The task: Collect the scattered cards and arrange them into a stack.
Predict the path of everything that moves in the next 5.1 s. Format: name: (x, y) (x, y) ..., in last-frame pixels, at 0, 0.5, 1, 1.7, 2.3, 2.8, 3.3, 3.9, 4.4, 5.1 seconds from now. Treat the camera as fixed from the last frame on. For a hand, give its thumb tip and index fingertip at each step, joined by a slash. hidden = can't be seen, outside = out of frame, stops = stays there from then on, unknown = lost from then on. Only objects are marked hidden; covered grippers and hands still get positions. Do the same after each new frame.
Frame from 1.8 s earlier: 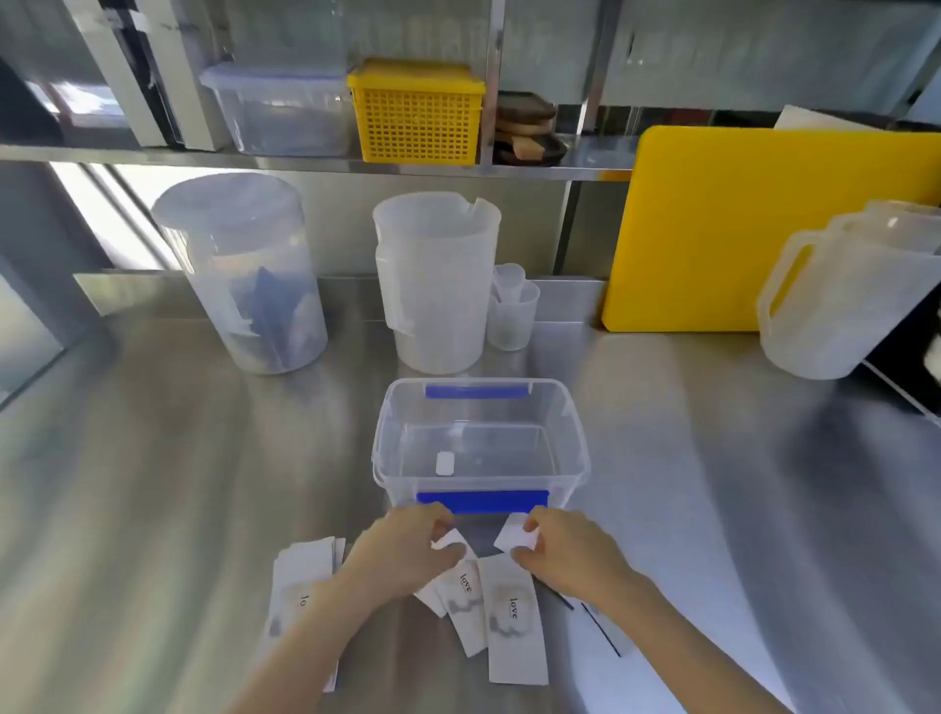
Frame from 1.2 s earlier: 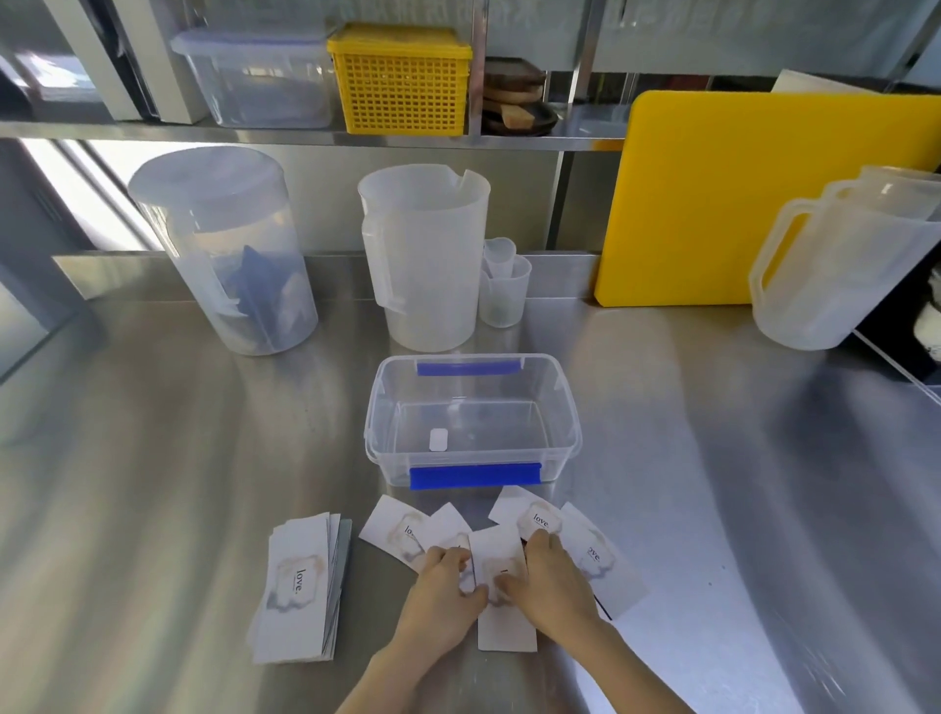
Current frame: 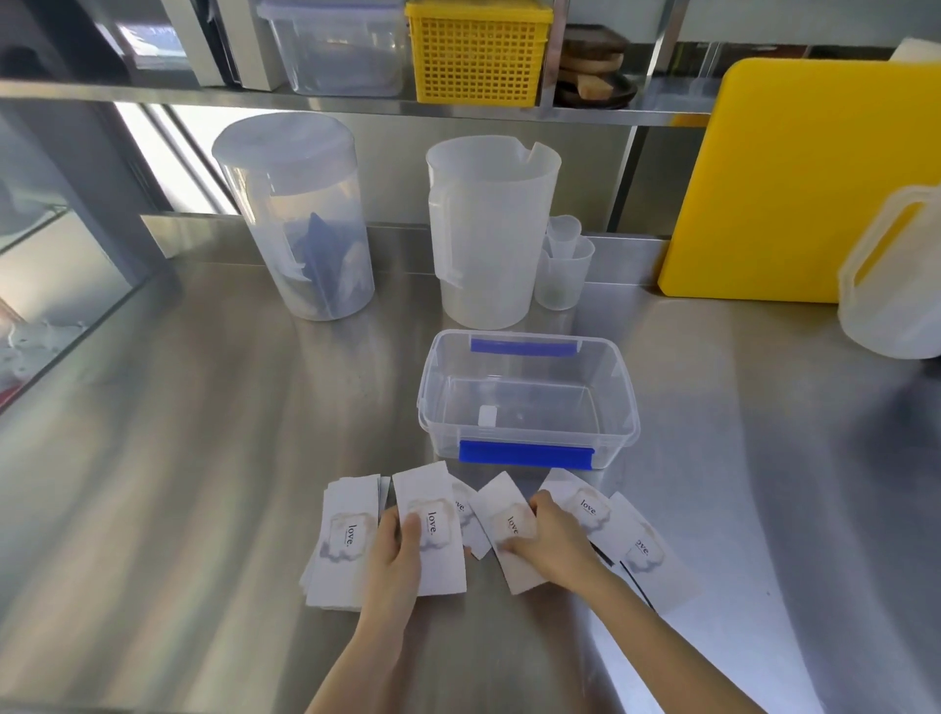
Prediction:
white love card: (512, 531) (497, 504) (450, 512) (396, 501) hidden hidden hidden hidden hidden hidden
white love card: (468, 515) hidden hidden (471, 502) (484, 475) (509, 494) (512, 504) hidden hidden hidden
white love card: (584, 508) (584, 508) (584, 508) (584, 508) (584, 508) (583, 506) (576, 511) (508, 529) (506, 530) hidden
white love card: (647, 554) (647, 554) (647, 554) (647, 554) (647, 554) (647, 554) (647, 554) (647, 554) (636, 547) (513, 526)
left hand: (411, 512)/(426, 525) (422, 507)/(434, 505) (441, 500)/(444, 493) (383, 488)/(394, 478) (474, 489)/(471, 469) (488, 502)/(481, 477) (494, 513)/(482, 487) (497, 505)/(497, 482) stops
right hand: (500, 535)/(524, 511) (492, 497)/(489, 492) (451, 501)/(452, 501) (470, 524)/(486, 506) (481, 496)/(477, 497) (575, 517)/(600, 484) (555, 526)/(587, 504) (540, 510)/(560, 493) (618, 533)/(652, 527) (510, 505)/(528, 494)

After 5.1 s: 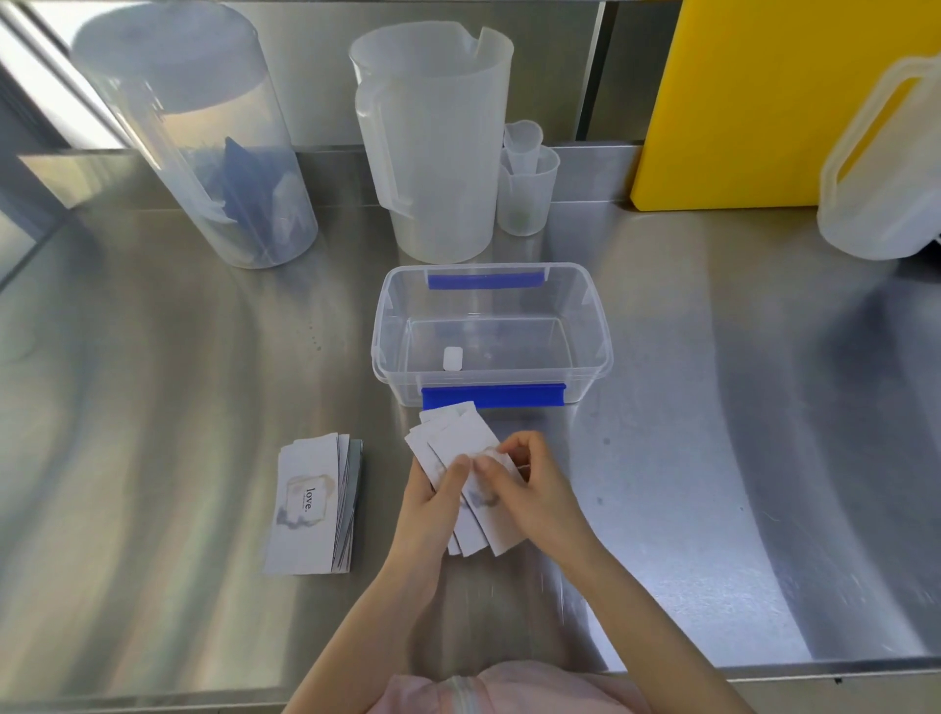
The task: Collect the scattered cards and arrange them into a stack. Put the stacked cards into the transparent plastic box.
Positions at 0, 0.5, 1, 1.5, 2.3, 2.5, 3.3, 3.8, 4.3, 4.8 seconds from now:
stack of white love cards: (310, 504) (310, 504) (310, 504) (310, 504) (310, 504) (310, 504) (299, 506) (305, 505) (309, 506) (330, 508)
white love card: (479, 477) (483, 468) (478, 501) (488, 504) (490, 488) (464, 466) (293, 493) hidden hidden hidden
left hand: (461, 457)/(457, 432) (450, 451)/(443, 437) (475, 506)/(449, 474) (473, 505)/(448, 485) (460, 491)/(461, 470) (434, 458)/(429, 463) (294, 446)/(285, 433) (299, 453)/(291, 463) (323, 460)/(334, 485) (345, 460)/(334, 466)
right hand: (477, 453)/(497, 438) (486, 488)/(489, 441) (500, 496)/(494, 441) (523, 496)/(518, 438) (515, 487)/(511, 448) (502, 482)/(493, 450) (311, 532)/(339, 510) (311, 504)/(339, 484) (332, 513)/(333, 487) (348, 521)/(345, 490)

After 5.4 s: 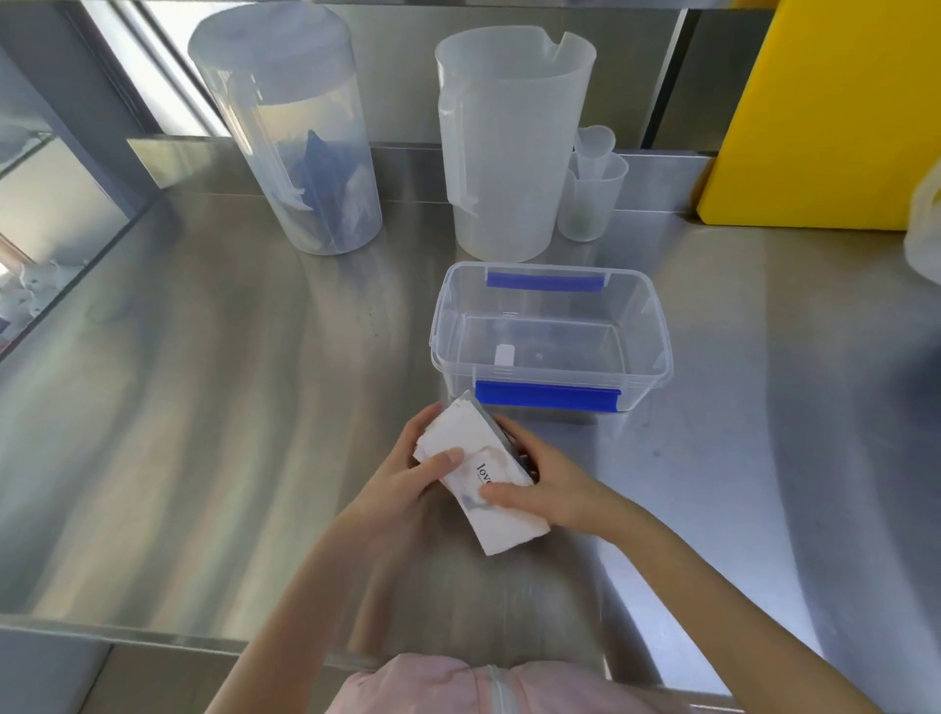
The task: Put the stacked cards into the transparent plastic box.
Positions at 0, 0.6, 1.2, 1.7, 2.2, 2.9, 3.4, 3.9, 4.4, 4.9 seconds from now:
stack of white love cards: (479, 474) (508, 470) (521, 476) (528, 473) (527, 472) (533, 451) (516, 403) (504, 309) (471, 328) (474, 333)
left hand: (469, 464)/(461, 416) (519, 515)/(474, 417) (519, 518)/(471, 422) (523, 511)/(481, 414) (528, 512)/(485, 433) (528, 465)/(493, 404) (507, 386)/(491, 356) (433, 311)/(422, 302) (443, 319)/(444, 317) (443, 319)/(439, 317)
right hand: (473, 494)/(471, 413) (507, 517)/(500, 413) (529, 497)/(571, 423) (534, 513)/(568, 422) (540, 516)/(554, 444) (534, 464)/(529, 356) (502, 393)/(500, 326) (500, 287)/(494, 310) (460, 319)/(454, 334) (455, 324)/(462, 333)

